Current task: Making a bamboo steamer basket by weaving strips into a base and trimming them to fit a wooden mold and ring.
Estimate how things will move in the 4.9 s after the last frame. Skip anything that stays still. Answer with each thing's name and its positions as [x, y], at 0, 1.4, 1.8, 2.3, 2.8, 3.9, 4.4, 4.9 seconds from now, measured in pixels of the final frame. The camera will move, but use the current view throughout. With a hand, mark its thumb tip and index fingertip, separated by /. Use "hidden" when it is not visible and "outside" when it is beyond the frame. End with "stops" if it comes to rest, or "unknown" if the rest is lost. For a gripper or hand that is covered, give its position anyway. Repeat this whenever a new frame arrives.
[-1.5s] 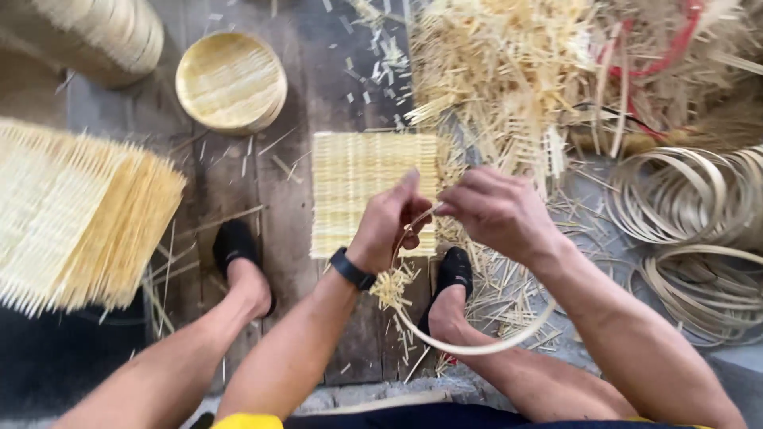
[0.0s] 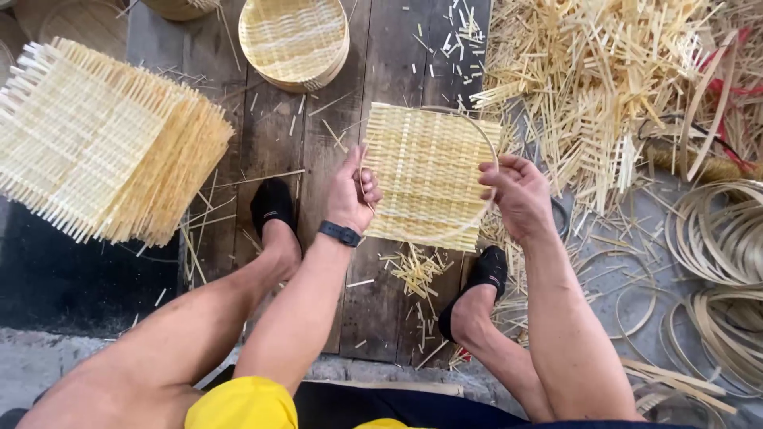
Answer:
woven bamboo mat: [429, 176] [429, 176] [429, 176] [448, 162] [423, 184] [464, 206] [477, 193] [408, 172]
thin bamboo ring: [429, 175] [419, 189] [415, 189] [433, 186] [418, 202] hidden hidden hidden
large metal scissors: hidden [532, 199] [532, 199] [532, 199] [532, 199] [515, 206] [514, 231] [467, 239]
left hand: [358, 147]/[373, 152] [369, 180]/[365, 176] [366, 182]/[358, 175] [423, 131]/[428, 130] [417, 140]/[413, 148] [405, 231]/[402, 199] [431, 224]/[411, 163] [423, 227]/[419, 173]
right hand: [497, 164]/[495, 156] [470, 193]/[479, 188] [466, 194]/[473, 189] [391, 229]/[394, 192] [437, 150]/[435, 151] [512, 234]/[533, 221] [496, 248]/[506, 248] [467, 224]/[468, 231]

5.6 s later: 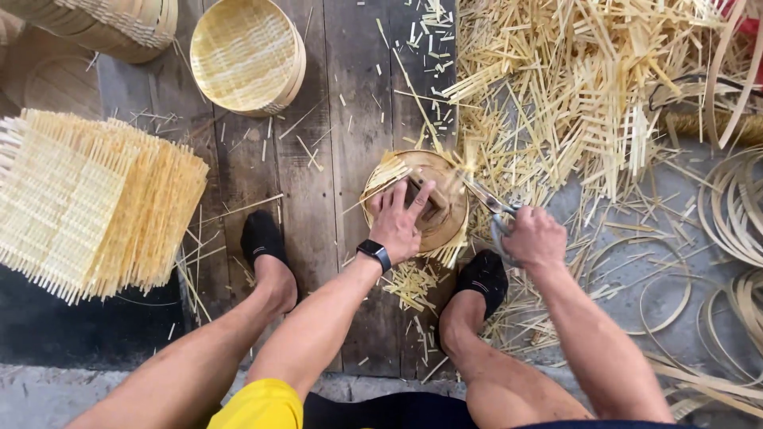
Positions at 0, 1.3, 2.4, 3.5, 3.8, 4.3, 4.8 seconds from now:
woven bamboo mat: [387, 179] [385, 177] [373, 194] [415, 167] [427, 170] [415, 176] [412, 177]
round wooden mold: [416, 200] [420, 207] [421, 208] [417, 215] [419, 217] [413, 219] [412, 221]
large metal scissors: [498, 212] [496, 205] [479, 196] [492, 205] stops
left hand: [414, 234]/[432, 181] [432, 237]/[405, 175] [439, 241]/[434, 182] [443, 242]/[416, 180] [440, 246]/[443, 198] [413, 255]/[442, 227] [424, 263]/[437, 251]
right hand: [503, 221]/[528, 221] [516, 214]/[529, 205] [485, 214]/[518, 199] [505, 218]/[523, 210] [493, 218]/[517, 205] [503, 219]/[522, 211] [511, 213]/[514, 210]

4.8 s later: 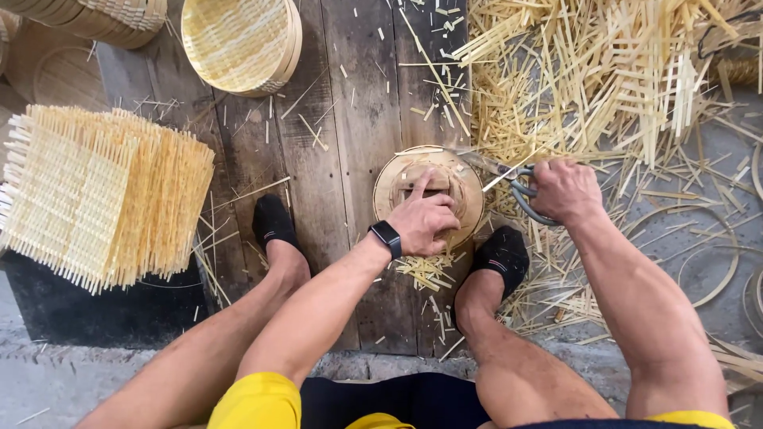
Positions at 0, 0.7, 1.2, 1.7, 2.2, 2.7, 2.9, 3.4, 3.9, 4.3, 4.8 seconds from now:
woven bamboo mat: [427, 151] hidden hidden hidden hidden hidden hidden [408, 173] [385, 169] [309, 58] [241, 31]
round wooden mold: [428, 198] [437, 207] [439, 213] [434, 213] [440, 183] [433, 174] [449, 172] [498, 181] [560, 187] stops
large metal scissors: [510, 176] [568, 152] [534, 135] stops
left hand: [441, 241]/[455, 229] [439, 173]/[439, 168] [443, 157]/[438, 155] [387, 200]/[384, 196] [407, 217]/[409, 213] [391, 203]/[386, 179] [430, 200]/[419, 176] [353, 151]/[361, 184] [444, 199]/[426, 166] [317, 129]/[321, 114] [270, 99]/[272, 77]
right hand: [539, 184]/[543, 181] [554, 179]/[594, 167] [483, 198]/[488, 201] [481, 214]/[481, 213] [478, 216]/[472, 216] [475, 209]/[513, 173] [432, 228]/[491, 165] [517, 216]/[526, 160] [536, 195]/[611, 165] stops

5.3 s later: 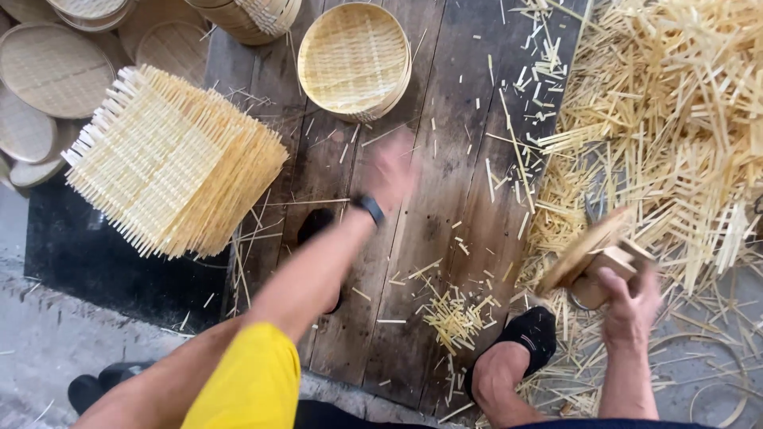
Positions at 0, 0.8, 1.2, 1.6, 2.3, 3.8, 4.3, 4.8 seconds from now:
round wooden mold: [593, 259] [478, 224] [480, 219] [476, 218] hidden hidden hidden hidden
woven bamboo mat: [143, 158] [136, 160] [137, 160] [49, 76] [492, 234] [497, 244] stops
thin bamboo ring: hidden hidden hidden hidden hidden [641, 391] [555, 378] [538, 396]
left hand: [420, 160]/[409, 132] [211, 203]/[160, 150] [194, 209]/[157, 171] [12, 130]/[15, 115] [434, 222]/[414, 195] [554, 229]/[564, 212] [509, 254]/[500, 289] [507, 264]/[534, 319]
right hand: [594, 270]/[629, 254] [529, 265]/[516, 272] [530, 266]/[517, 265] [536, 270]/[521, 268] [533, 250]/[542, 240] outside [714, 325]/[656, 319] [518, 334]/[523, 301]

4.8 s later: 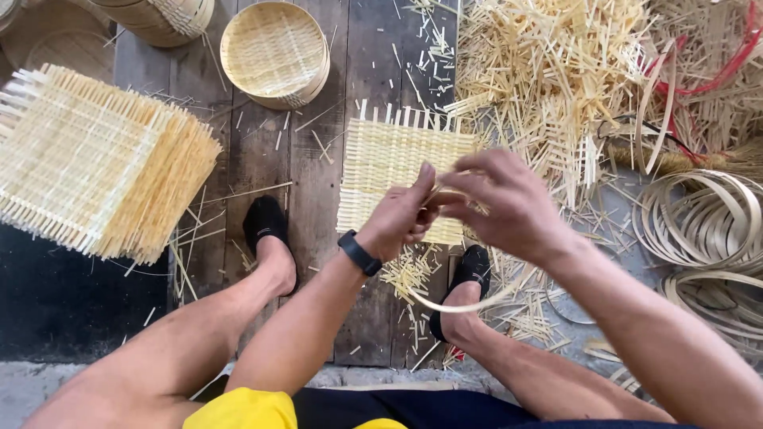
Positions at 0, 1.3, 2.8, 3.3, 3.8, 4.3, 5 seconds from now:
thin bamboo ring: [467, 253] [432, 177] [403, 191] [406, 192] [401, 199] [413, 187] [402, 198]
left hand: [425, 166]/[452, 208] [358, 144]/[361, 162] [353, 186]/[350, 185] [356, 187]/[351, 186] [351, 192]/[345, 191] [405, 148]/[406, 144] [397, 148]/[392, 157]
right hand: [445, 205]/[443, 176] [509, 157]/[480, 169] [451, 194]/[458, 190] [455, 196]/[460, 192] [448, 203]/[455, 198] [368, 240]/[376, 196] [418, 146]/[415, 157]

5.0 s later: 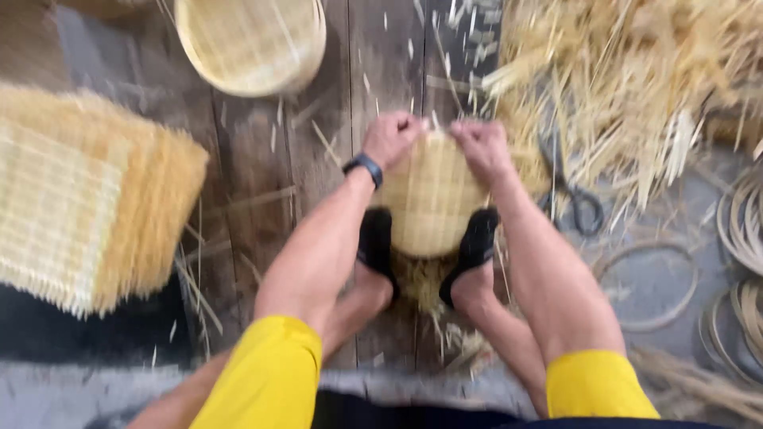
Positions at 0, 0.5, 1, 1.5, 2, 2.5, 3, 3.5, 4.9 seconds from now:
round wooden mold: hidden hidden [426, 190] [447, 207] [441, 213] [437, 221] [438, 212] [443, 213] [446, 222]
large metal scissors: [561, 188] [561, 188] [547, 190] [553, 226] [511, 208] [514, 208] [508, 195] [516, 203] [518, 208]
woven bamboo mat: [432, 193] [473, 179] [488, 211] [519, 232] [418, 198] [422, 193] [432, 180] [435, 186] [446, 181]
thin bamboo ring: [432, 193] [456, 160] hidden hidden hidden hidden hidden hidden hidden
left hand: [424, 131]/[418, 140] [453, 166]/[432, 148] [425, 219]/[392, 190] [458, 231]/[453, 178] [451, 235]/[424, 174] [440, 249]/[445, 182] [472, 251]/[441, 180] [452, 247]/[442, 181] [438, 259]/[440, 186]
right hand: [451, 127]/[447, 139] [654, 229]/[659, 226] [536, 225]/[567, 199] [531, 235]/[543, 243] [520, 216]/[544, 202] [533, 213]/[539, 213] [528, 210]/[539, 214] [527, 216]/[540, 208] [513, 213]/[536, 188]

